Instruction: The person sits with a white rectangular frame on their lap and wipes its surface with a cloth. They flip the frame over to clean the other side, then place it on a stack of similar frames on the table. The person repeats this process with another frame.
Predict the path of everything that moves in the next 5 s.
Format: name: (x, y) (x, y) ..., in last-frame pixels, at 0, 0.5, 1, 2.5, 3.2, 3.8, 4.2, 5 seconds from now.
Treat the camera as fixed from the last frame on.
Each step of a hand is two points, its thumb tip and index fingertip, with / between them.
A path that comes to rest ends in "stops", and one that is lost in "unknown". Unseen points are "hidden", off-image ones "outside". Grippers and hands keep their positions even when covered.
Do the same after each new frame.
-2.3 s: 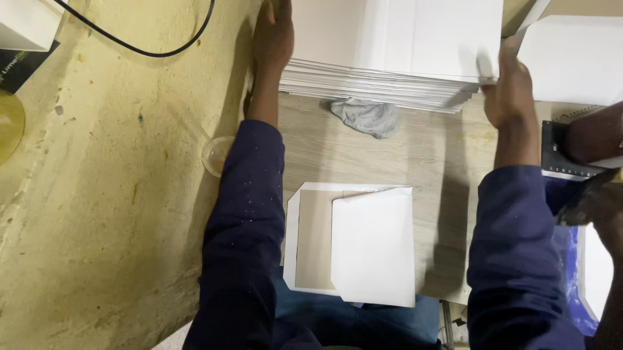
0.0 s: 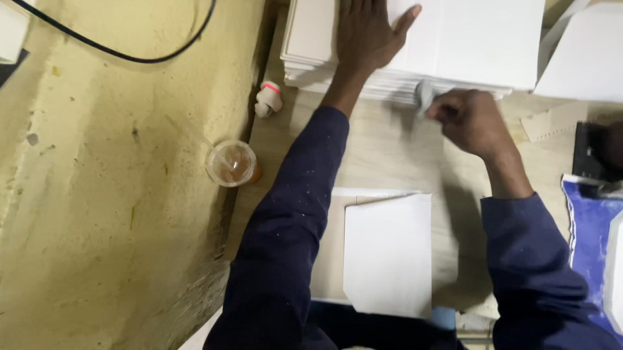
white-edged cardboard cover frame: (375, 253) (375, 253) (375, 253) (366, 270) (386, 230) (386, 240) stops
grey cloth: (424, 99) (423, 155) stops
stack of white covers: hidden (415, 45) (419, 63) (409, 128) stops
right hand: (442, 118)/(432, 114) (490, 65)/(487, 85) (605, 33)/(568, 25) (468, 237)/(461, 229) (460, 202)/(468, 193) (385, 214)/(399, 203) (386, 215)/(392, 204) (407, 222)/(440, 196)

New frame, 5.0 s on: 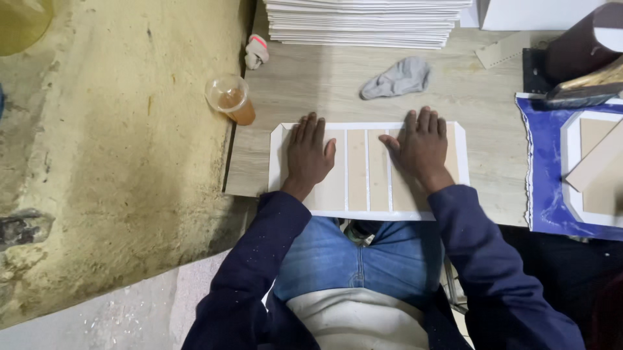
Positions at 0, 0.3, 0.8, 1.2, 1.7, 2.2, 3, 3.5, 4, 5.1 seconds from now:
white-edged cardboard cover frame: (368, 170) (369, 172) (368, 167) (370, 171) (365, 170) (371, 186) (358, 170) (434, 131) (365, 164) (365, 165)
grey cloth: (399, 79) (399, 79) (378, 91) (395, 107) (314, 59) stops
left hand: (336, 145)/(325, 126) (328, 144)/(326, 134) (318, 145)/(319, 124) (320, 147)/(319, 137) (340, 240)/(340, 230) (316, 215)/(307, 210) (337, 204)/(306, 157) (319, 138)/(308, 131) (331, 122)/(322, 115) (344, 149)/(331, 119)
right hand: (385, 144)/(412, 121) (396, 146)/(417, 131) (368, 115)/(367, 113) (395, 124)/(397, 119) (355, 122)/(357, 115) (329, 160)/(329, 145) (398, 76)/(393, 75) unknown

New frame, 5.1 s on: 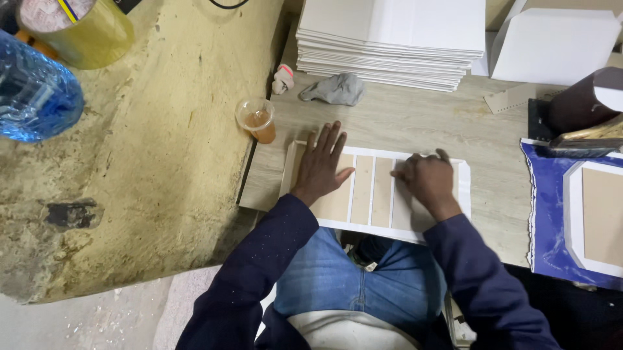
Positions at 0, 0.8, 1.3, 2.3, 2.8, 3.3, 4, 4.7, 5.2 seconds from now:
white-edged cardboard cover frame: (374, 190) (372, 188) (374, 195) (370, 193) (370, 197) (367, 224) (366, 226) (370, 231) (369, 226)
grey cloth: (335, 89) (351, 126) (331, 139) (334, 148) (468, 102) stops
left hand: (355, 173)/(346, 144) (332, 157)/(335, 147) (328, 157)/(332, 153) (335, 164)/(329, 172) (313, 238)/(315, 237) (317, 154)/(317, 150) (325, 147)/(326, 145) (324, 155)/(330, 151) (333, 144)/(336, 145)
right hand: (393, 178)/(412, 164) (362, 140)/(361, 133) (347, 151)/(348, 146) (348, 156)/(351, 154) (436, 156)/(429, 134) (419, 141)/(409, 140) (430, 149)/(421, 154) (426, 150)/(417, 153) (414, 148)/(410, 145)

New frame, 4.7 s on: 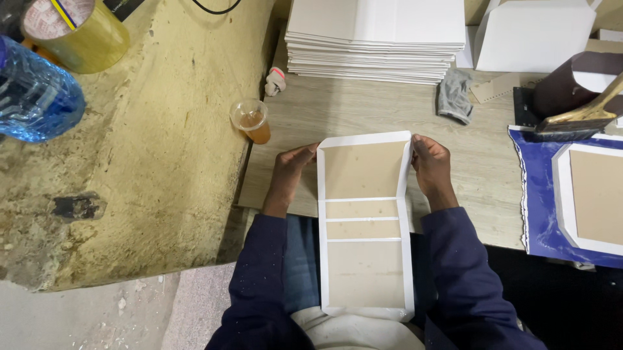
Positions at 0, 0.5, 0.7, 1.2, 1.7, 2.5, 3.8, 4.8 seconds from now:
white-edged cardboard cover frame: (364, 222) (363, 217) (356, 211) (354, 212) (355, 205) (348, 210) (334, 214) (336, 220)
grey cloth: (455, 95) (455, 95) (455, 95) (455, 95) (454, 83) (314, 118) (437, 125) (437, 125)
left hand: (316, 150)/(321, 147) (325, 141)/(328, 142) (322, 134)/(326, 133) (332, 157)/(327, 143) (337, 155)/(342, 132) (321, 163)/(325, 166) (265, 140)/(286, 131) (286, 151)/(288, 147)
right hand: (414, 142)/(406, 146) (403, 141)/(399, 139) (377, 141)/(384, 134) (339, 157)/(342, 152) (425, 111)/(428, 107) (325, 148)/(323, 147) (382, 140)/(384, 150) (383, 140)/(375, 142)

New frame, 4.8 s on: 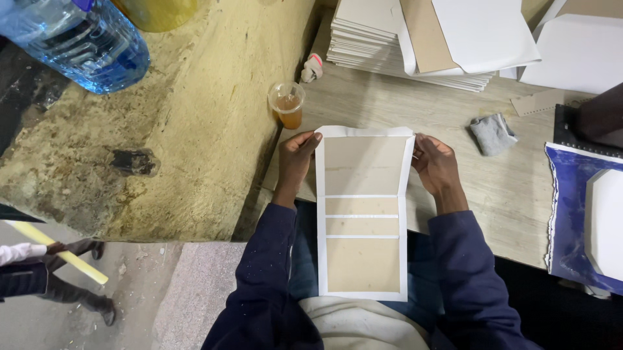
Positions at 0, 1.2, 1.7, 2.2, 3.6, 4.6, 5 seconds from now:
white-edged cardboard cover frame: (363, 214) (381, 216) (380, 215) (376, 215) (374, 213) (407, 136) (404, 147)
grey cloth: (493, 134) (493, 134) (493, 134) (493, 134) (405, 131) (496, 184) (464, 215)
left hand: (321, 139)/(322, 136) (342, 142)/(345, 148) (357, 135)/(358, 133) (357, 162)/(356, 152) (354, 169)/(362, 164) (425, 187)/(447, 149) (427, 235)/(439, 215)
right hand: (421, 141)/(412, 142) (442, 149)/(434, 145) (393, 154)/(397, 136) (364, 160)/(370, 156) (400, 157)/(396, 151) (469, 194)/(470, 190) (468, 232)/(471, 233)

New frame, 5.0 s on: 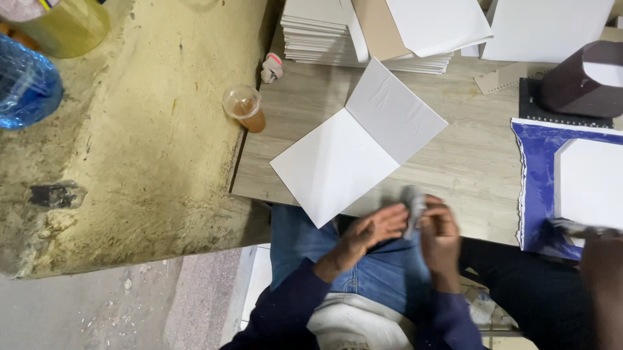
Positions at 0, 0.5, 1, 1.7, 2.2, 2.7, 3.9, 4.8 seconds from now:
white-edged cardboard cover frame: (355, 144) (346, 147) (363, 156) (365, 150) (366, 150) (365, 152) (364, 156) (359, 155)
grey cloth: (412, 209) (430, 111) (431, 165) (374, 169) (369, 159) (447, 132) (382, 147) (352, 143)
left hand: (382, 232)/(400, 208) (307, 203)/(292, 187) (333, 157)/(317, 138) (339, 147)/(324, 128) (338, 146)/(328, 125) (351, 152)/(328, 128) (352, 152)/(332, 126) (330, 141)/(323, 122)
right hand: (432, 221)/(436, 222) (407, 115)/(435, 106) (433, 167)/(429, 154) (352, 187)/(351, 183) (375, 152)/(373, 152) (432, 134)/(426, 137) (374, 156)/(373, 158) (352, 151)/(356, 155)

